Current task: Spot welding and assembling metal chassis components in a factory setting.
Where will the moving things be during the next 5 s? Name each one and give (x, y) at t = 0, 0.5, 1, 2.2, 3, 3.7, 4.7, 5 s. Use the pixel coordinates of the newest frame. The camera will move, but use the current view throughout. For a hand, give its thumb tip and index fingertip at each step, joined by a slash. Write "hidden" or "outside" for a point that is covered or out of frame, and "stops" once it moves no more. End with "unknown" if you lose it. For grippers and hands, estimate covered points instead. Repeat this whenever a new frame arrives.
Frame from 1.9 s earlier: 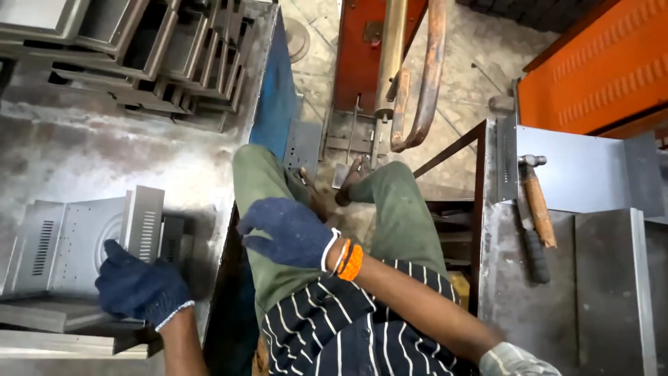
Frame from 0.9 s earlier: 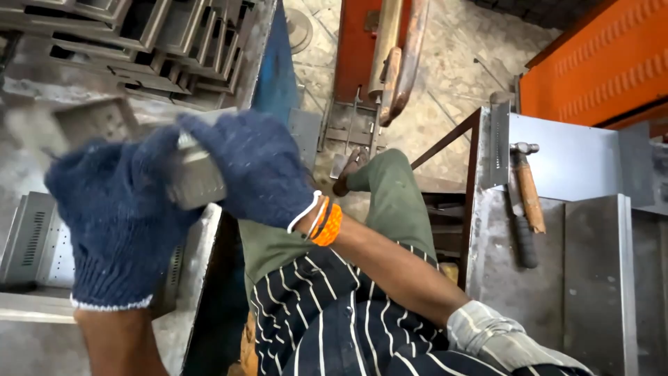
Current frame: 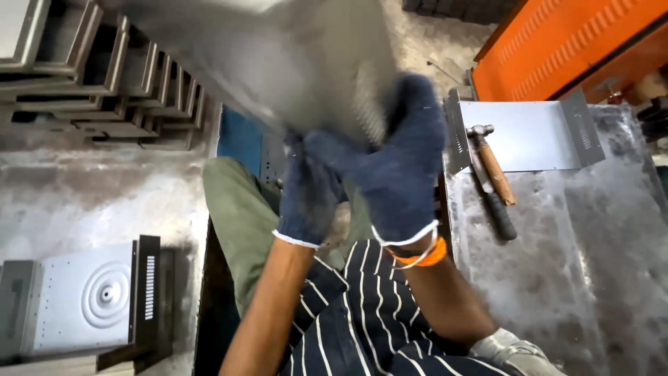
vented metal chassis with embossed rings: (282, 57) (504, 69) (375, 68) (361, 69) (359, 80) (363, 79) (366, 75) (367, 83)
flanged metal side panel with holes: (16, 31) (16, 31) (16, 31) outside (237, 98) (284, 114) (286, 73) (296, 74)
left hand: (295, 150)/(320, 142) (448, 154)/(444, 147) (358, 158)/(364, 153) outside/(77, 11) (249, 141)/(278, 130) (280, 137)/(299, 139) (335, 149)/(297, 111) (322, 140)/(298, 105)
right hand: (306, 147)/(368, 93) (474, 165)/(447, 173) (378, 161)/(372, 149) (358, 155)/(341, 148) (364, 159)/(361, 144) (374, 170)/(364, 162) (371, 168)/(375, 159) (403, 183)/(404, 165)

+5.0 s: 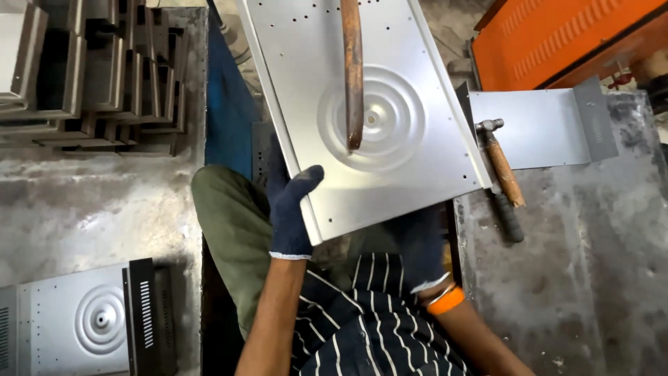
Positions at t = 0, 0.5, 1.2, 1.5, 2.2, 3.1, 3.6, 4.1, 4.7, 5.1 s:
vented metal chassis with embossed rings: (365, 99) (392, 88) (410, 47) (409, 41) (344, 95) (388, 97) (435, 89) (436, 87) (458, 77) (457, 80)
flanged metal side panel with holes: (280, 115) (306, 95) (328, 58) (327, 55) (284, 158) (382, 185) (425, 175) (435, 172) (458, 162) (451, 167)
left hand: (316, 173)/(286, 130) (326, 145)/(306, 101) (338, 99)/(318, 57) (345, 101)/(327, 62) (350, 186)/(295, 170) (255, 134)/(252, 120) (328, 120)/(315, 91) (328, 125)/(318, 99) (397, 168)/(337, 101) (388, 169)/(331, 97)
right hand: (410, 210)/(409, 186) (434, 167)/(447, 144) (443, 139)/(452, 121) (439, 86)/(448, 64) (476, 145)/(431, 118) (500, 139)/(489, 133) (544, 132)/(535, 129) (527, 142)/(538, 121) (576, 98)/(564, 91) (558, 101)/(544, 85)

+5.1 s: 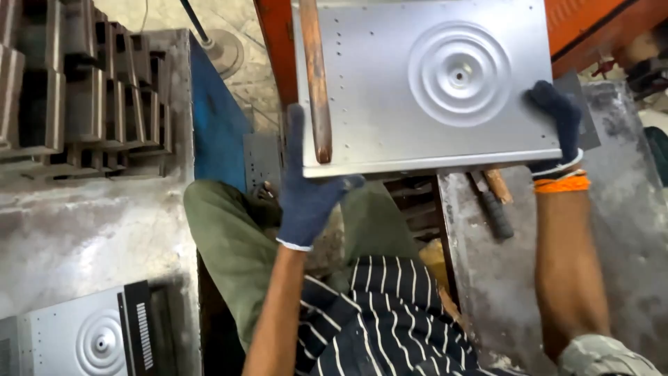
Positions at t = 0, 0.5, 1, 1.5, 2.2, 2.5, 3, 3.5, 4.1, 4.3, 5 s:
vented metal chassis with embossed rings: (426, 79) (366, 83) (325, 84) (292, 96) (251, 97) (332, 107) (356, 104) (374, 141) (382, 147) (386, 148) (391, 151)
flanged metal side panel with holes: (430, 167) (379, 167) (334, 169) (298, 179) (254, 186) (335, 188) (295, 170) (300, 156) (311, 170) stops
left hand: (362, 177)/(295, 111) (306, 180)/(262, 132) (258, 185)/(204, 135) (218, 193)/(170, 151) (128, 191)/(117, 148) (213, 183)/(226, 160) (278, 136)/(272, 138) (295, 108)/(299, 105) (292, 113)/(301, 116) (297, 116)/(304, 124) (302, 107)/(309, 116)
right hand: (534, 90)/(519, 75) (487, 97)/(477, 92) (438, 103)/(426, 90) (407, 98)/(390, 89) (366, 109)/(351, 90) (449, 128)/(441, 113) (429, 123)/(449, 97) (330, 102)/(362, 117) (332, 124)/(368, 132) (333, 126)/(368, 136) (338, 123)/(375, 132)

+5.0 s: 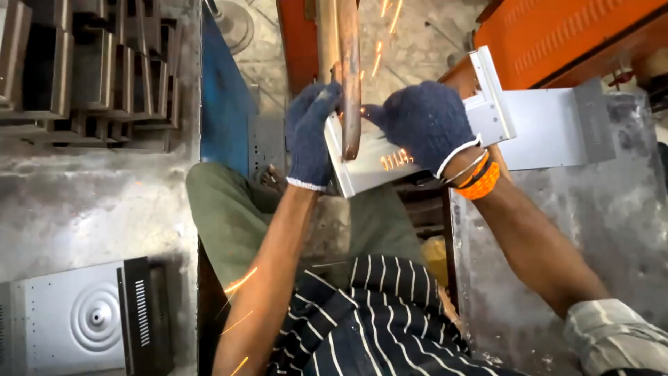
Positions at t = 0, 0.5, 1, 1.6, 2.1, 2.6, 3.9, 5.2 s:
vented metal chassis with embossed rings: (415, 141) (410, 115) (414, 124) (432, 201) (364, 235) (257, 139) (276, 125) (279, 117)
flanged metal side panel with holes: (336, 155) (332, 123) (340, 132) (346, 209) (371, 216) (187, 71) (201, 65) (203, 51)
left hand: (330, 87)/(336, 98) (328, 58)/(335, 75) (331, 80)/(340, 81) (243, 143)/(264, 127) (233, 186)/(238, 209) (336, 111)/(308, 126) (338, 90)/(321, 100) (344, 75)/(323, 92)
right hand: (365, 108)/(400, 121) (374, 88)/(391, 94) (371, 101)/(400, 114) (418, 166)/(409, 154) (544, 158)/(488, 139) (366, 97)/(351, 93) (354, 91)/(354, 78) (397, 65)/(380, 79)

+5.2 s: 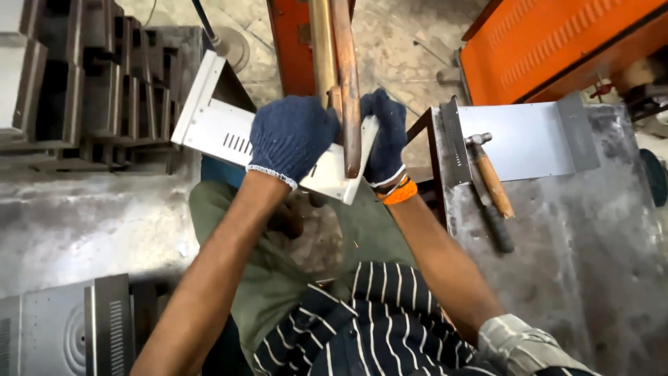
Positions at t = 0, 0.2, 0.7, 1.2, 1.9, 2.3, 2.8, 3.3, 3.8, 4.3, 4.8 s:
vented metal chassis with embossed rings: (271, 151) (272, 151) (276, 166) (271, 224) (501, 323) outside (652, 259) (623, 248) stops
flanged metal side panel with holes: (196, 99) (198, 100) (203, 115) (176, 183) (371, 240) (571, 213) outside outside stops
vented metal chassis with embossed rings: (63, 332) (63, 332) (63, 332) (63, 332) (63, 332) (63, 332) (63, 332) (63, 332) (63, 332) (42, 354) outside
left hand: (333, 111)/(314, 126) (334, 114)/(315, 127) (332, 132)/(316, 144) (335, 181)/(321, 190) (587, 276)/(537, 303) outside (569, 295)/(556, 290) (473, 243)/(470, 247) (196, 250)/(169, 244) (125, 340)/(75, 351) (104, 367)/(44, 374)
right hand: (385, 98)/(369, 111) (385, 100)/(370, 111) (376, 126)/(375, 114) (403, 129)/(366, 158) (629, 222)/(566, 249) outside (577, 218)/(588, 232) (536, 196)/(544, 197) (283, 241)/(282, 235) (244, 289)/(244, 285) (138, 339)/(79, 333)

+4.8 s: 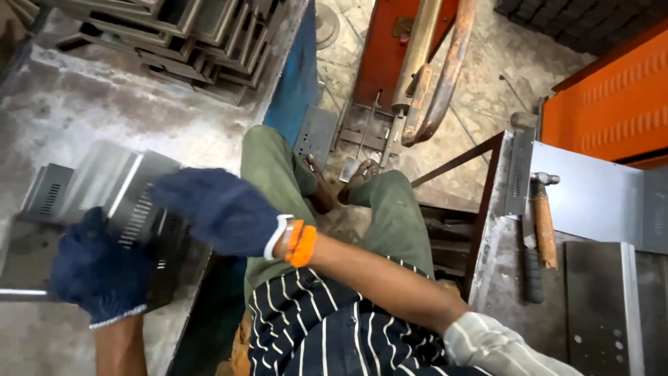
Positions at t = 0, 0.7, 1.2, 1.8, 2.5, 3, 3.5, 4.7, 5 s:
vented metal chassis with embossed rings: (94, 214) (183, 116) (604, 115) (505, 94) (452, 87) (449, 87) (445, 89) (450, 93) (451, 91)
flanged metal side panel with holes: outside outside outside outside outside outside outside (313, 66) (298, 37)
left hand: (147, 236)/(105, 218) (214, 217)/(111, 208) (444, 176)/(448, 151) (428, 166)/(432, 163) (377, 167)/(383, 164) (137, 9)/outside outside (287, 166)/(283, 119) (305, 170)/(300, 139)
right hand: (190, 219)/(152, 191) (229, 188)/(280, 125) (501, 201)/(464, 164) (433, 189)/(431, 173) (391, 208)/(394, 189) (391, 198)/(384, 179) (394, 200)/(385, 182) stops

